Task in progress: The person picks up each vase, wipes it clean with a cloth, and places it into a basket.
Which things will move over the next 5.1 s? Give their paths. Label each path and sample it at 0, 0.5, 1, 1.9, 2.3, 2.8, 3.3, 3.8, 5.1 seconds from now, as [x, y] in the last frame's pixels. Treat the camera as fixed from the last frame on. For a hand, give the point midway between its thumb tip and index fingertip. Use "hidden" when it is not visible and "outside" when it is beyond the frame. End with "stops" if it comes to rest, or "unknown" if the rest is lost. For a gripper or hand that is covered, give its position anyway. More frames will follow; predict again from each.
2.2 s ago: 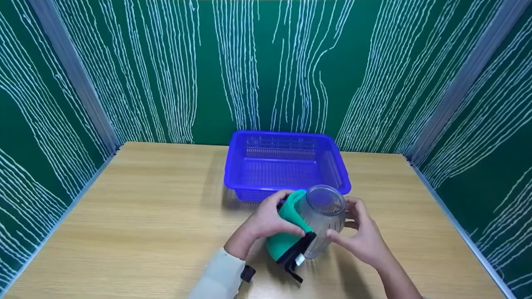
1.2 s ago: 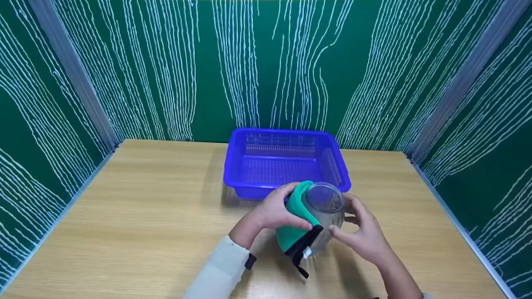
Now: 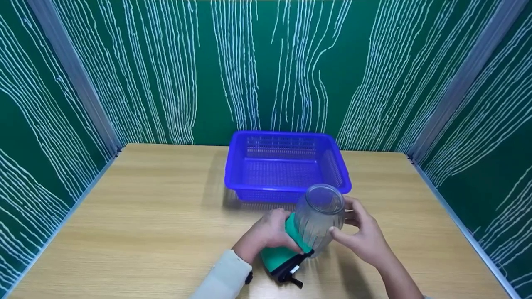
clear ribbed glass vase: [318, 220] [317, 221] [317, 222] [317, 221] [317, 221] [315, 219] [316, 213] [322, 193] [320, 142]
green cloth with black trim: [284, 251] [279, 256] [263, 267] [265, 261] stops
left hand: [311, 238] [303, 247] [294, 250] [279, 185] [280, 184] stops
right hand: [343, 212] [343, 212] [342, 213] [335, 214] [332, 214] [330, 211] [331, 202] [338, 181] [336, 129]

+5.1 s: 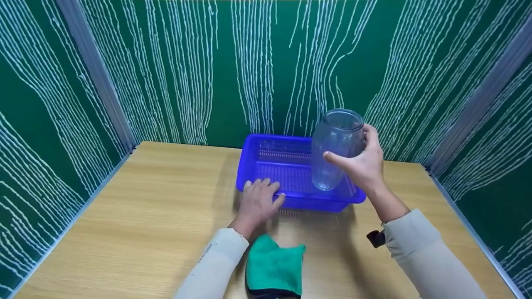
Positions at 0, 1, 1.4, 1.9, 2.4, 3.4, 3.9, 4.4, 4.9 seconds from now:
clear ribbed glass vase: [336, 149] [324, 159] [323, 160] [321, 162] [316, 162] [301, 163] [288, 168] [281, 171] [281, 172]
right hand: [353, 137] [340, 146] [337, 148] [334, 150] [328, 153] [306, 155] [293, 160] [283, 164] [281, 165]

